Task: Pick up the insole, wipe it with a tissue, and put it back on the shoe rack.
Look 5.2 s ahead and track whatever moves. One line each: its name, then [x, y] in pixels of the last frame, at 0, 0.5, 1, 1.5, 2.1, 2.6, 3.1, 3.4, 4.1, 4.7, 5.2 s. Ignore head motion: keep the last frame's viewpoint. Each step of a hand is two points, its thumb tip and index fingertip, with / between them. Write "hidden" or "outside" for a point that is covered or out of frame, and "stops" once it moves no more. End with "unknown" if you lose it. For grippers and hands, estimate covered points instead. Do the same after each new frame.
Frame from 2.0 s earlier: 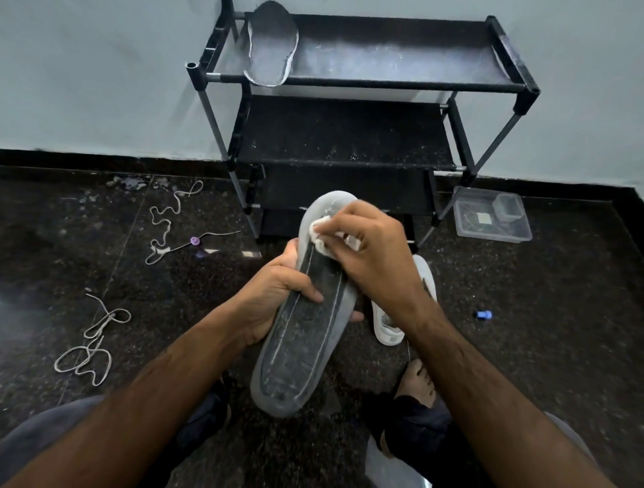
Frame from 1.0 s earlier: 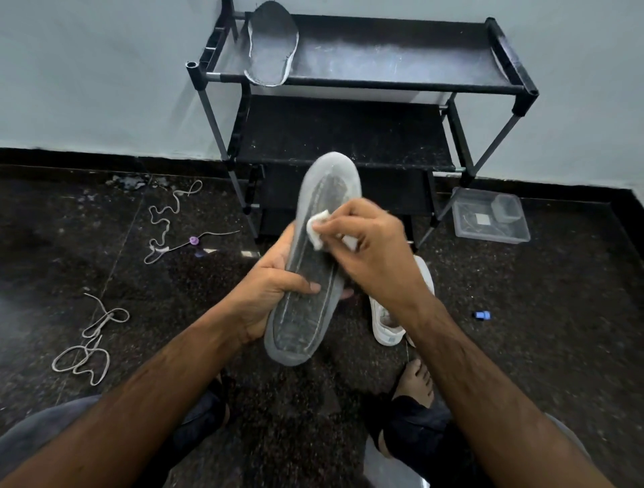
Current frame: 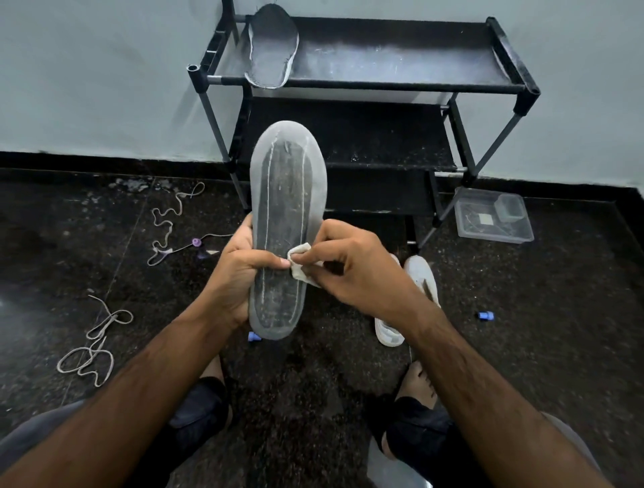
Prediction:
grey insole with a small white mark: [286, 229] [301, 205] [305, 226] [319, 251] [326, 201] [302, 199] [300, 212] [304, 201] [317, 212] [310, 210] [198, 62]
crumpled white tissue: [300, 262] [299, 259] [296, 265] [318, 238] [286, 261] [281, 291] [286, 290] [300, 271] [320, 252] [323, 231] [333, 134]
left hand: [291, 270]/[294, 215] [295, 285]/[313, 223] [295, 299]/[321, 234] [316, 304]/[332, 242] [294, 230]/[323, 228] [279, 235]/[294, 216] [280, 238]/[294, 220] [281, 238]/[297, 219] [293, 241]/[309, 226] [305, 244]/[307, 221] [186, 111]/[184, 52]
right hand: [305, 265]/[297, 255] [304, 264]/[299, 254] [303, 268]/[296, 261] [321, 243]/[317, 231] [294, 266]/[286, 261] [287, 294]/[273, 290] [290, 297]/[281, 290] [303, 286]/[297, 278] [323, 252]/[318, 238] [323, 229]/[324, 217] [338, 135]/[340, 123]

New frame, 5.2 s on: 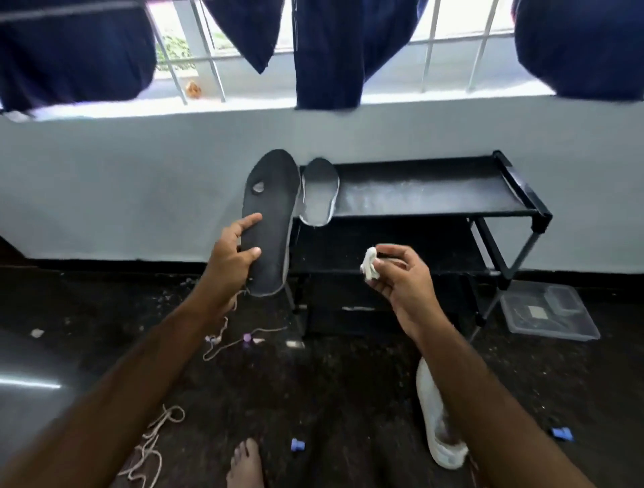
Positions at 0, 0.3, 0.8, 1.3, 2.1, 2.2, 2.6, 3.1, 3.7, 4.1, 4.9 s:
grey insole with a small white mark: [270, 221] [270, 187] [285, 195] stops
grey insole: [319, 192] [319, 192] [319, 192] [319, 194] [359, 368] [351, 396] [360, 408] [356, 414] [356, 423] [364, 438] [369, 440]
crumpled white tissue: [369, 264] [351, 192] [344, 176] [339, 179] [407, 359] [401, 391] [375, 354] [365, 375] [346, 387] [366, 366] [385, 351]
left hand: [259, 255]/[261, 217] [263, 206]/[259, 181] [278, 210]/[276, 192] [283, 202]/[285, 194] [337, 330]/[364, 335] [334, 351]/[358, 350] [331, 348]/[370, 351] [334, 347]/[383, 359] [343, 349]/[393, 366] [362, 359]/[412, 405] [371, 366]/[421, 421]
right hand: [374, 265]/[375, 254] [356, 195]/[345, 184] [333, 183]/[340, 182] [339, 193]/[343, 178] [386, 383]/[391, 351] [382, 416]/[387, 379] [383, 353]/[372, 337] [372, 382]/[367, 364] [356, 387]/[343, 382] [371, 369]/[365, 362] [389, 354]/[383, 349]

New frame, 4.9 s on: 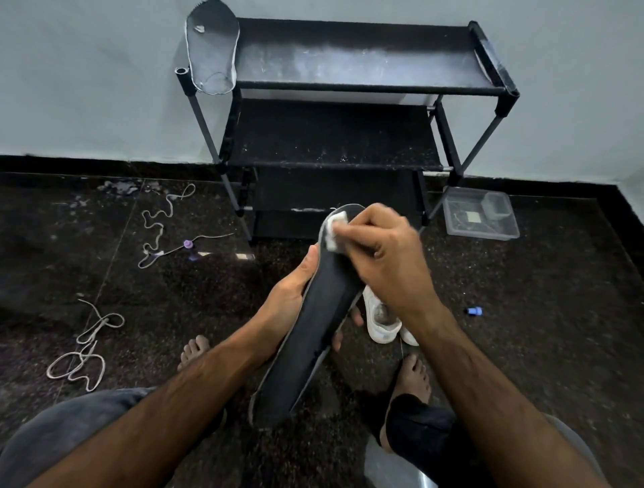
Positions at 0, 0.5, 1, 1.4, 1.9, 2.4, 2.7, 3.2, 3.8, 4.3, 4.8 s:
grey insole: [314, 315] [301, 310] [306, 312] [299, 318] [308, 307] [311, 301] [295, 284] [308, 265] [322, 267] [319, 261] [316, 246]
crumpled white tissue: [335, 230] [311, 259] [338, 232] [321, 240] [329, 254] [329, 247] [286, 306] [291, 289] [325, 247] [321, 251] [313, 258]
left hand: [318, 245]/[367, 295] [306, 244]/[349, 275] [315, 249]/[343, 247] [316, 248]/[354, 281] [315, 248]/[337, 250] [305, 246]/[342, 254] [279, 237]/[316, 246] [289, 236]/[330, 248] [303, 240]/[346, 250] [308, 242]/[333, 246] [297, 236]/[324, 234]
right hand: [338, 232]/[333, 229] [312, 256]/[310, 261] [340, 237]/[339, 236] [327, 240]/[321, 236] [330, 254]/[326, 252] [330, 250]/[328, 245] [288, 307]/[284, 306] [291, 288]/[289, 286] [327, 245]/[326, 244] [323, 254]/[322, 250] [316, 261]/[318, 263]

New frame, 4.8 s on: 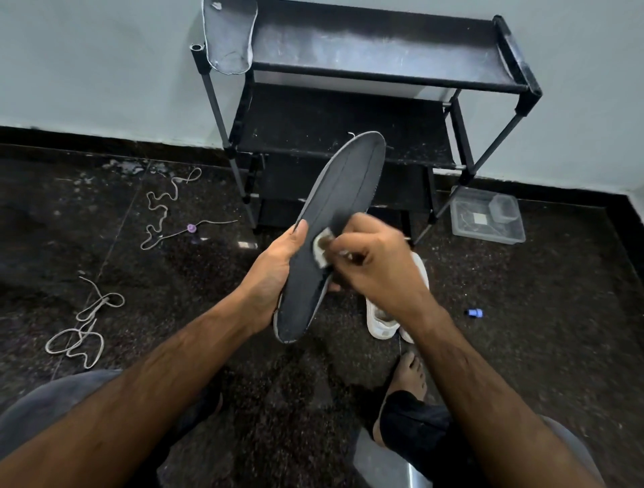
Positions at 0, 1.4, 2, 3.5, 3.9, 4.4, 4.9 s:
grey insole: [326, 235] [334, 237] [323, 209] [345, 228] [309, 288] [321, 291] [330, 305]
crumpled white tissue: [322, 248] [324, 244] [289, 289] [361, 221] [331, 249] [349, 221] [351, 221]
left hand: [307, 224]/[335, 224] [316, 230]/[356, 244] [290, 216]/[331, 227] [340, 280]/[338, 223] [315, 231]/[328, 235] [332, 263]/[333, 207] [343, 278]/[348, 211]
right hand: [325, 251]/[327, 253] [325, 246]/[323, 244] [292, 287]/[292, 285] [363, 224]/[358, 217] [337, 252]/[327, 244] [349, 223]/[350, 216] [355, 224]/[352, 211]

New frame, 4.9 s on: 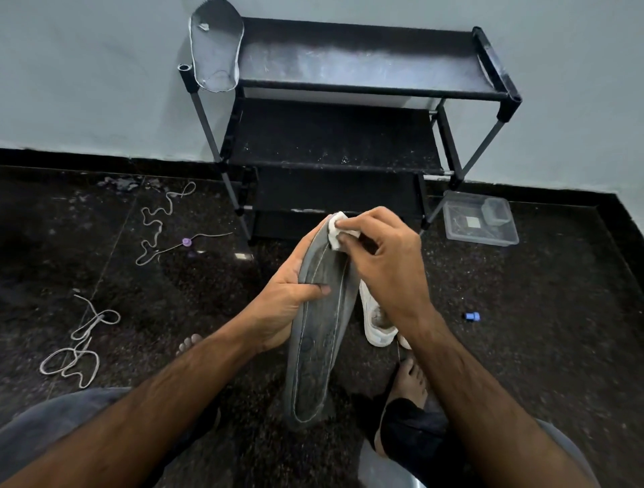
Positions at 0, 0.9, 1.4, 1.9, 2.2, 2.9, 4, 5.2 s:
grey insole: [321, 315] [324, 315] [323, 320] [317, 317] [315, 311] [322, 318] [307, 301] [310, 307]
crumpled white tissue: [339, 230] [347, 222] [337, 229] [329, 240] [329, 241] [323, 250] [318, 265] [291, 290]
left hand: [333, 287]/[336, 221] [331, 299]/[339, 231] [330, 279]/[331, 220] [323, 273]/[321, 217] [317, 265]/[315, 211] [313, 255]/[326, 235] [286, 235]/[300, 224] [291, 242]/[306, 234]
right hand: [343, 233]/[340, 221] [353, 225]/[349, 214] [341, 233]/[337, 224] [329, 242]/[328, 238] [330, 242]/[329, 236] [321, 254]/[321, 246] [318, 266]/[321, 263] [290, 292]/[284, 285]

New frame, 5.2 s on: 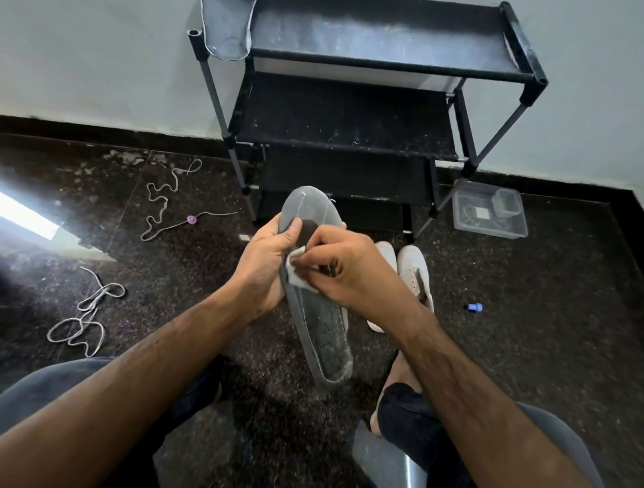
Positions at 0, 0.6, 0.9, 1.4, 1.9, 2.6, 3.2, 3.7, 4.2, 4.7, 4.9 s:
grey insole: [315, 288] [342, 292] [335, 289] [329, 287] [325, 280] [321, 264] [315, 249] [333, 255] [329, 261] [332, 232] [335, 244]
crumpled white tissue: [298, 269] [338, 221] [329, 228] [351, 210] [316, 243] [334, 226] [341, 216] [368, 202] [345, 217] [333, 227] [334, 222]
left hand: [299, 220]/[315, 213] [342, 284]/[346, 214] [338, 282]/[341, 234] [341, 273]/[353, 225] [337, 272]/[345, 226] [325, 260]/[335, 208] [318, 248]/[320, 208] [341, 278]/[346, 232] [330, 291]/[351, 233] [338, 278]/[344, 213] [343, 278]/[349, 218]
right hand: [296, 271]/[291, 264] [340, 220]/[339, 208] [333, 232]/[329, 220] [354, 215]/[352, 204] [321, 247]/[315, 236] [336, 235]/[332, 223] [346, 224]/[341, 213] [370, 207]/[369, 195] [348, 223]/[345, 214] [335, 234]/[332, 223] [338, 229]/[334, 218]

